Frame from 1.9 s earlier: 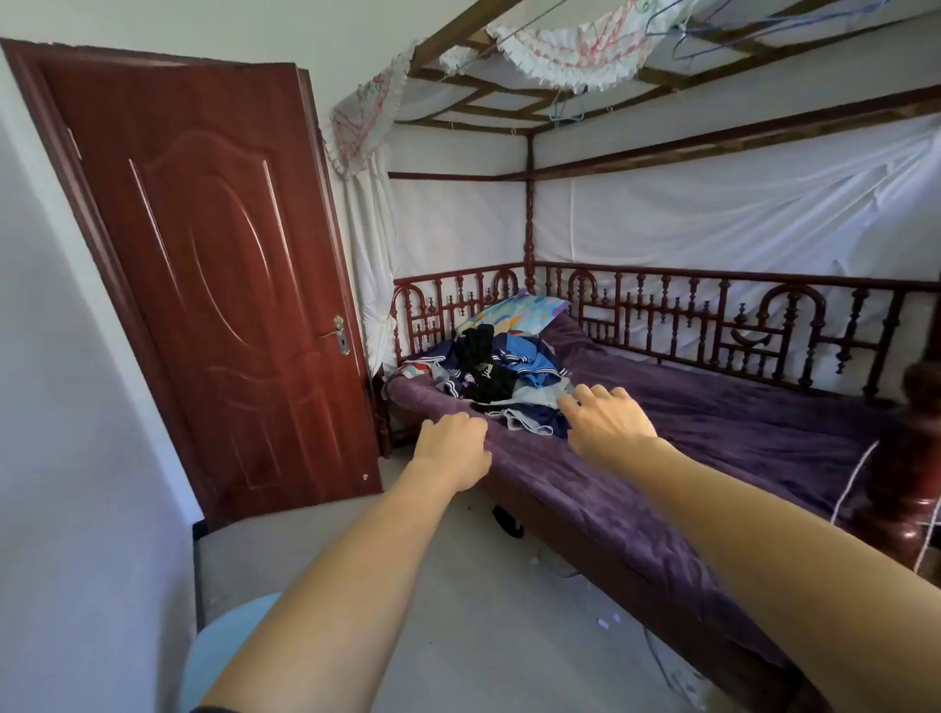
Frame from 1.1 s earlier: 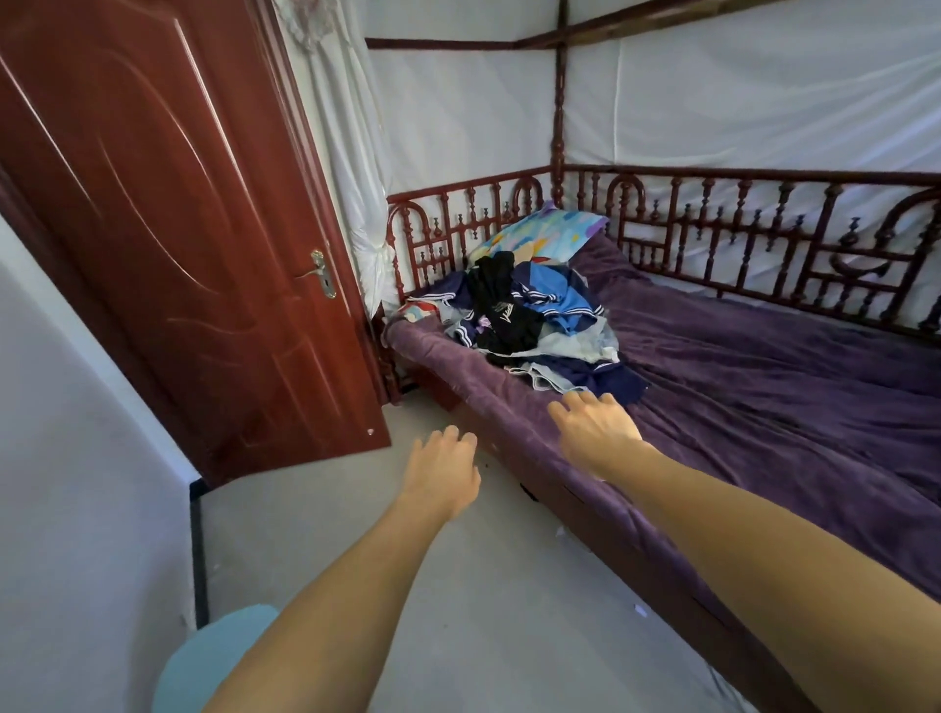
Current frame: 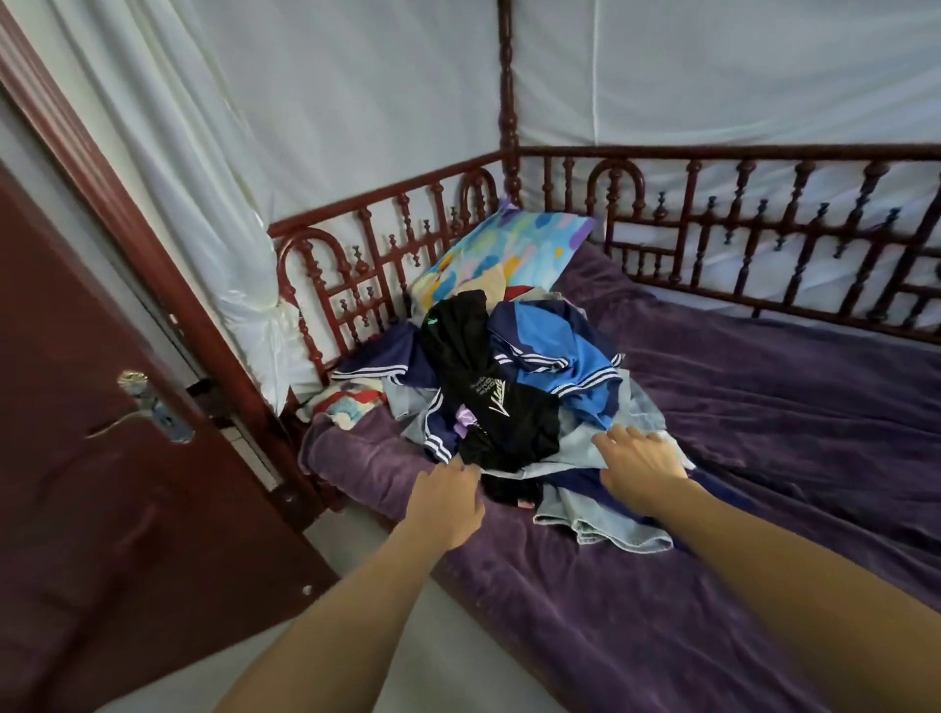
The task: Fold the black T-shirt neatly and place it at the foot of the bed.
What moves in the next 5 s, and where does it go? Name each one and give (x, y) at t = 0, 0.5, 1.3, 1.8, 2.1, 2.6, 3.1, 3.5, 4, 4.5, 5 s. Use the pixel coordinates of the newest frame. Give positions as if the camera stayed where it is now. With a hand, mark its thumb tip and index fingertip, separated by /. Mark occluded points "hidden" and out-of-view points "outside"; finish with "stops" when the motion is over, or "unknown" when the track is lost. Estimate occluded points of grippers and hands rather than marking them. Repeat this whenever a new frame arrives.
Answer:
black printed long-sleeve T-shirt: (482, 385) (482, 385) (472, 361) (477, 370) (458, 402) (451, 378) (473, 373) (485, 351) (531, 305) (546, 289) (601, 404)
left hand: (480, 494)/(473, 477) (426, 380)/(424, 376) (458, 367)/(472, 357) (457, 391)/(469, 396) (426, 412)/(432, 419) (415, 356)/(422, 345) (428, 349)/(432, 349) (506, 326)/(500, 321) (510, 217)/(492, 207) (495, 136)/(493, 142) (590, 174)/(573, 178)
right hand: (606, 466)/(601, 443) (521, 374)/(522, 361) (516, 409)/(527, 405) (550, 410)/(556, 407) (498, 491)/(506, 493) (473, 335)/(491, 343) (545, 357)/(544, 361) (516, 296)/(515, 298) (611, 313)/(608, 314) (655, 163)/(641, 169) (764, 228)/(806, 280)

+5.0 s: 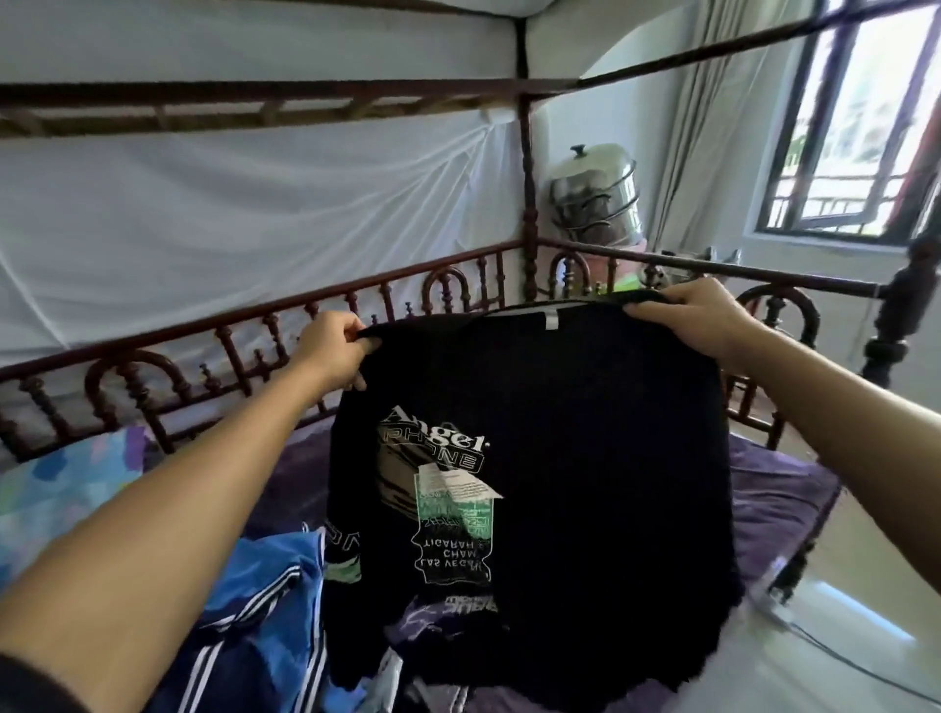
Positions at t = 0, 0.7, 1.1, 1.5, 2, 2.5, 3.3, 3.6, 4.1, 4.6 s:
black printed long-sleeve T-shirt: (537, 492) (663, 429) (697, 332) (652, 400) (611, 497) (616, 491) (631, 488) (618, 477) (595, 484) (605, 492)
left hand: (375, 339)/(365, 348) (569, 300)/(568, 296) (616, 259)/(618, 254) (557, 385)/(568, 386) (488, 536)/(486, 530) (622, 589)/(621, 588) (668, 581)/(660, 579) (606, 541)/(603, 544) (589, 556)/(558, 566) (604, 613)/(598, 616)
right hand: (622, 310)/(636, 325) (751, 286)/(758, 306) (768, 250)/(770, 264) (695, 406)/(711, 413) (591, 630)/(581, 632) (733, 553)/(729, 557) (737, 468)/(743, 473) (666, 416)/(668, 420) (650, 477)/(645, 468) (711, 472)/(701, 476)

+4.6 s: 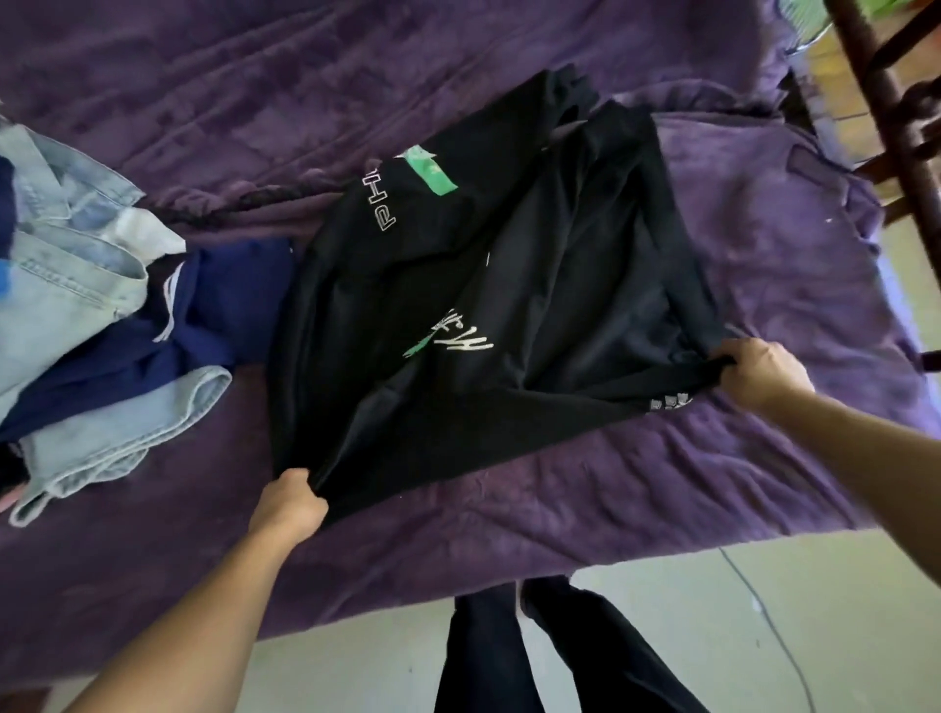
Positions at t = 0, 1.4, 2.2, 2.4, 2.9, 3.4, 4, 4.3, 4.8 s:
left hand: (307, 503)/(314, 490) (421, 420)/(394, 387) (405, 359)/(384, 330) (387, 350)/(377, 339) (456, 450)/(440, 437) (444, 417)/(431, 385) (370, 265)/(360, 249) (351, 233)/(337, 220) (333, 330)/(336, 303)
right hand: (730, 375)/(708, 362) (600, 364)/(591, 330) (554, 209)/(534, 140) (584, 193)/(576, 176) (714, 333)/(703, 321) (607, 340)/(620, 294) (517, 207)/(531, 206) (533, 108)/(572, 107) (572, 236)/(554, 225)

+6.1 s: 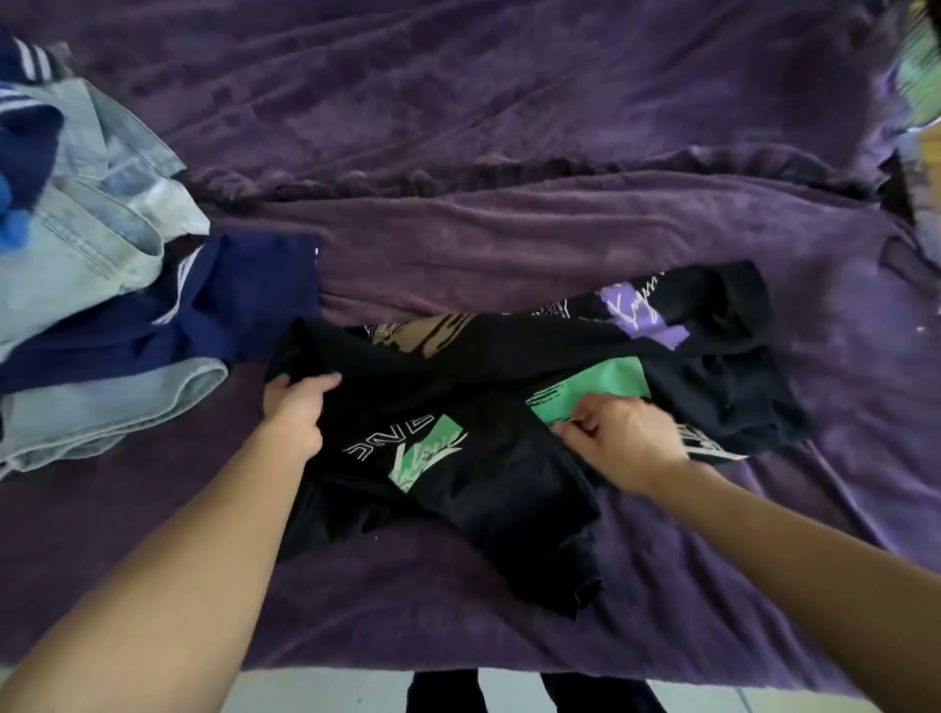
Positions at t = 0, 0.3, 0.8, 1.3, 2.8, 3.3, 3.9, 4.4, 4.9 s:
black printed long-sleeve T-shirt: (522, 412) (508, 416) (504, 405) (530, 388) (416, 420) (415, 428) (453, 413) (340, 422) (286, 435)
left hand: (347, 376)/(311, 371) (338, 461)/(371, 404) (372, 409)/(377, 407) (475, 420)/(479, 376) (283, 488)/(291, 468) (396, 428)/(397, 401) (476, 430)/(469, 379) (214, 452)/(215, 435) (201, 396)/(207, 374)
right hand: (556, 421)/(575, 416) (522, 592)/(530, 524) (714, 390)/(718, 391) (601, 385)/(608, 342) (368, 458)/(391, 410) (509, 394)/(557, 351) (552, 387)/(593, 366) (364, 383)/(383, 291) (308, 463)/(330, 417)

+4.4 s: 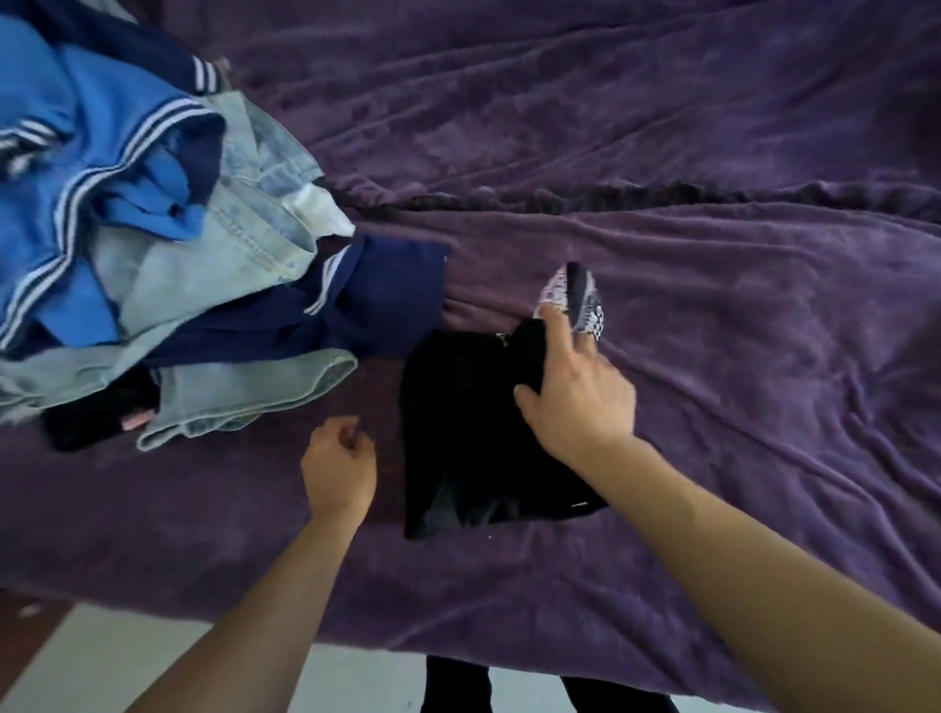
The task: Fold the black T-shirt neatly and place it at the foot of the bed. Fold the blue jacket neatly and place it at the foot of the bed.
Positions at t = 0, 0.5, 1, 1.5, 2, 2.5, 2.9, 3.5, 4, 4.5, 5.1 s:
black printed long-sleeve T-shirt: (500, 419) (304, 428) (430, 400) (522, 468) hidden outside outside outside outside outside outside
left hand: (356, 437)/(355, 421) (354, 383)/(357, 364) (473, 377)/(486, 322) (484, 398)/(513, 391) outside (928, 433)/outside outside outside outside (638, 549)/(628, 537) outside/(28, 610)
right hand: (524, 384)/(552, 299) (450, 456)/(467, 414) (473, 462)/(521, 423) (505, 509)/(528, 490) outside outside outside outside outside (825, 614)/(815, 598) (251, 560)/(282, 524)

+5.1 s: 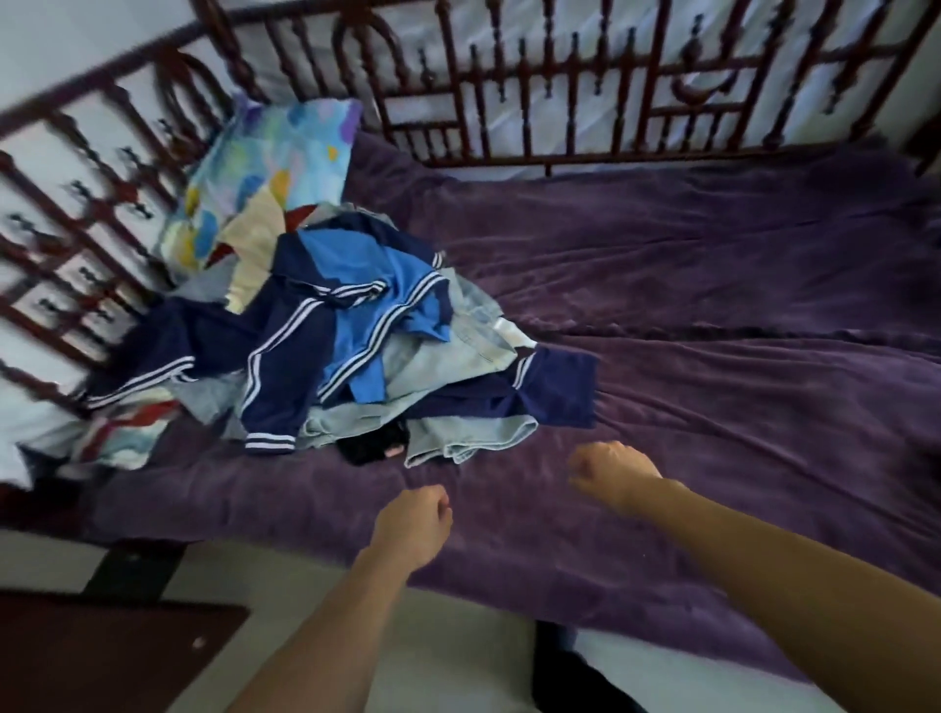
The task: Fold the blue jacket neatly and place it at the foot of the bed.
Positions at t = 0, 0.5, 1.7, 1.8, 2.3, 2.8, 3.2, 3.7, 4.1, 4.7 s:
blue jacket with navy striped sleeves: (346, 316) (346, 316) (410, 353) (420, 358) (430, 337) (438, 317) (425, 321) (539, 338) (839, 325) outside
left hand: (448, 502)/(447, 499) (320, 419)/(320, 425) (329, 272)/(332, 278) (339, 264)/(338, 270) (363, 165)/(365, 171) (248, 10)/(220, 12) (165, 73)/(181, 49) outside/(433, 18) outside outside/(922, 79)
right hand: (570, 476)/(573, 469) (435, 396)/(437, 391) (394, 268)/(383, 270) (406, 256)/(396, 259) (365, 170)/(376, 164) (435, 223)/(459, 259) (305, 81)/(356, 108) (660, 104)/(689, 144) outside outside

